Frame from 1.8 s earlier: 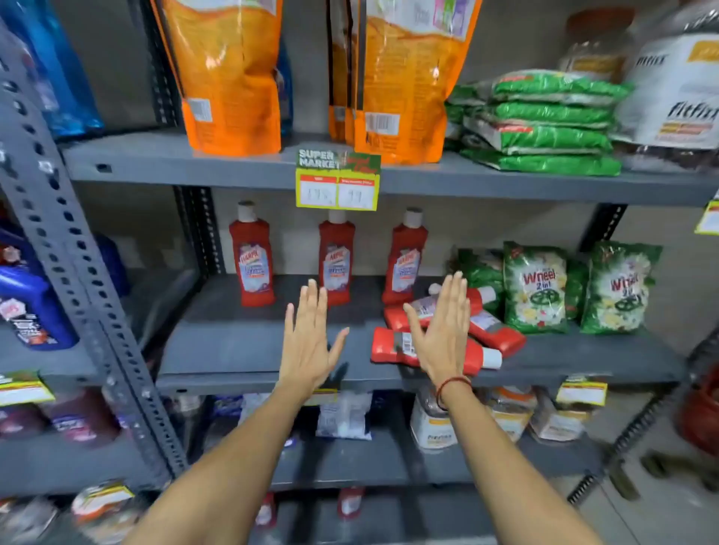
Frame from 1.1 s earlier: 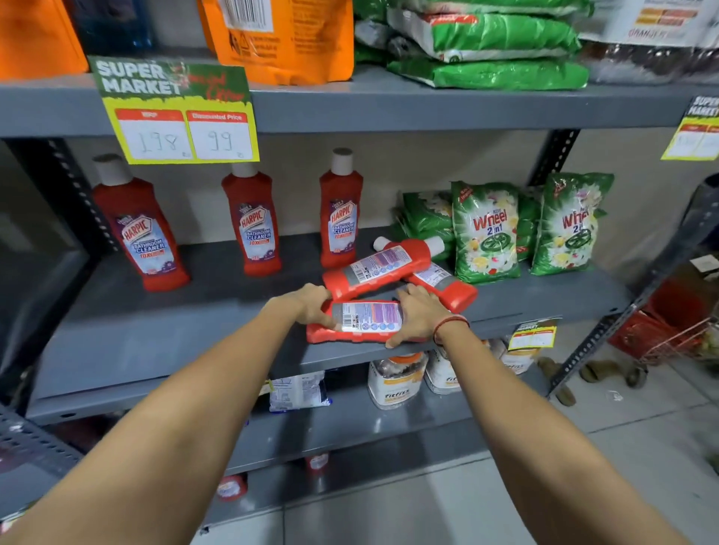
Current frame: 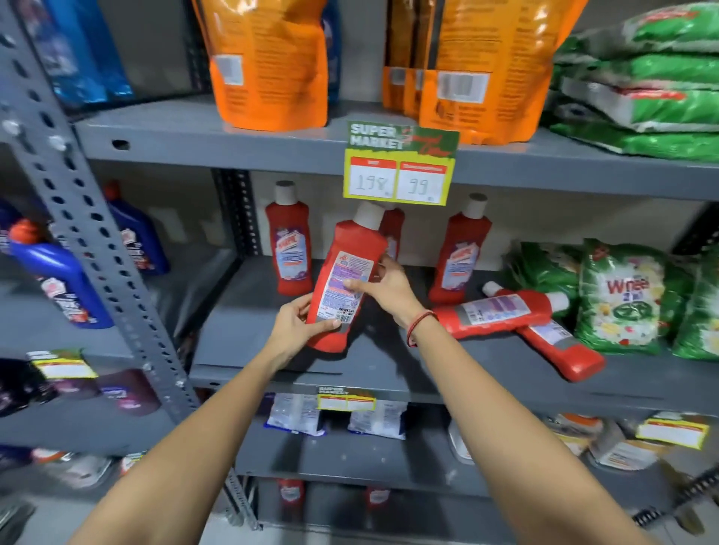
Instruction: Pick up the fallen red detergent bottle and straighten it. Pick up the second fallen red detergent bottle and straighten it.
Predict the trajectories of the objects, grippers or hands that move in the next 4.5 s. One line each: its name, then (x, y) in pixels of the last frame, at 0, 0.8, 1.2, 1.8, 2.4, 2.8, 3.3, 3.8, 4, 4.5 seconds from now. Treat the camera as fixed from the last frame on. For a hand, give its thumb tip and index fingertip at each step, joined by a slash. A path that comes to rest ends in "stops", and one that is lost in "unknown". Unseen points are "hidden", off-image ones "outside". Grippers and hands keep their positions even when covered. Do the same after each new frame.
red Harpic bottle with white cap: (346, 282) (277, 279) (272, 273) (280, 281) stops
red Harpic bottle with white cap: (498, 312) (498, 312) (498, 312) (498, 312) (498, 312) (498, 312) (497, 313) (433, 276) (398, 281) (385, 285)
left hand: (340, 326)/(333, 299) (288, 321)/(264, 306) (293, 317)/(281, 306) (281, 329)/(283, 304) (272, 338)/(263, 326) (419, 316)/(413, 303) (462, 324)/(458, 300) (418, 320)/(407, 296) (393, 322)/(382, 301) (385, 334)/(356, 311)
right hand: (344, 287)/(360, 265) (274, 289)/(296, 266) (266, 290)/(283, 282) (269, 307)/(295, 285) (302, 303)/(332, 289) (478, 314)/(492, 326) (488, 310)/(491, 314) (429, 292)/(432, 274) (397, 295)/(400, 273) (382, 306)/(391, 286)

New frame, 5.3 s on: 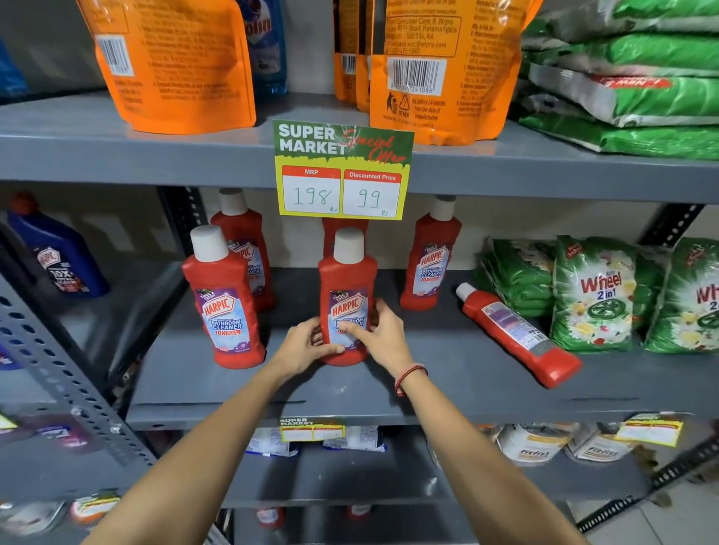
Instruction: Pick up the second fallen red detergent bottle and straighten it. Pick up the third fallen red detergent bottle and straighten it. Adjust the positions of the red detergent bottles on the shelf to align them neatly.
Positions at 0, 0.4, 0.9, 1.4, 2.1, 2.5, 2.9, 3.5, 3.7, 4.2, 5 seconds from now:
red Harpic bottle with white cap: (519, 334) (519, 334) (511, 329) (500, 311) (457, 301) (458, 301) (448, 297) (450, 305) (455, 317) (463, 336) (464, 340)
left hand: (344, 351)/(337, 325) (374, 371)/(360, 350) (483, 350)/(468, 328) (505, 320)/(493, 315) (460, 313)/(442, 291) (447, 366)/(435, 333) (456, 351)/(439, 327) (439, 357)/(431, 329) (439, 373)/(437, 343) (447, 394)/(439, 362) (333, 326)/(332, 322)
right hand: (339, 325)/(358, 306) (384, 319)/(408, 296) (507, 359)/(546, 330) (503, 360)/(545, 329) (433, 339)/(458, 312) (461, 315)/(460, 310) (471, 327)/(468, 321) (443, 330)/(451, 316) (447, 346)/(455, 332) (452, 367)/(463, 351) (344, 345)/(360, 325)

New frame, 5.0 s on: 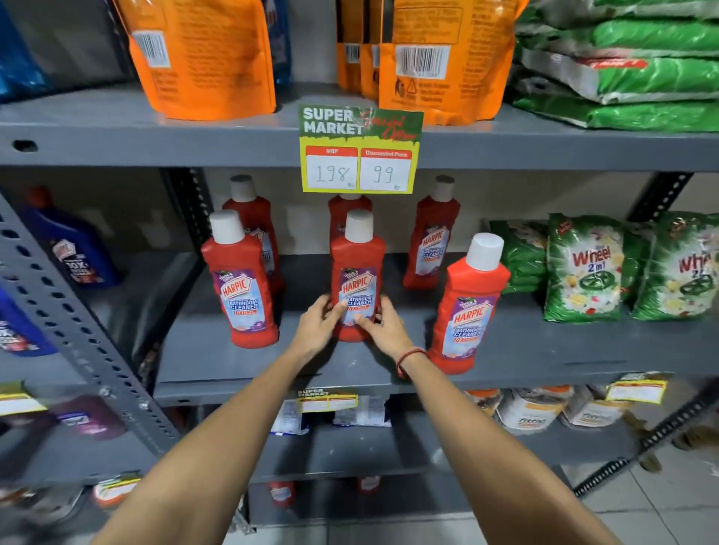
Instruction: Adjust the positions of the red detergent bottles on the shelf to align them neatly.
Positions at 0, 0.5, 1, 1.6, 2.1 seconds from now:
red Harpic bottle with white cap: (242, 287) (242, 287) (242, 287) (243, 285) (240, 305)
red Harpic bottle with white cap: (356, 280) (360, 308) stops
left hand: (344, 303)/(342, 300) (346, 329)/(342, 318) (287, 341)/(285, 332) (239, 312)/(232, 293) (235, 336)/(229, 313)
right hand: (354, 320)/(368, 302) (358, 348)/(368, 324) (360, 369)/(358, 370) (248, 329)/(268, 302) (249, 348)/(262, 325)

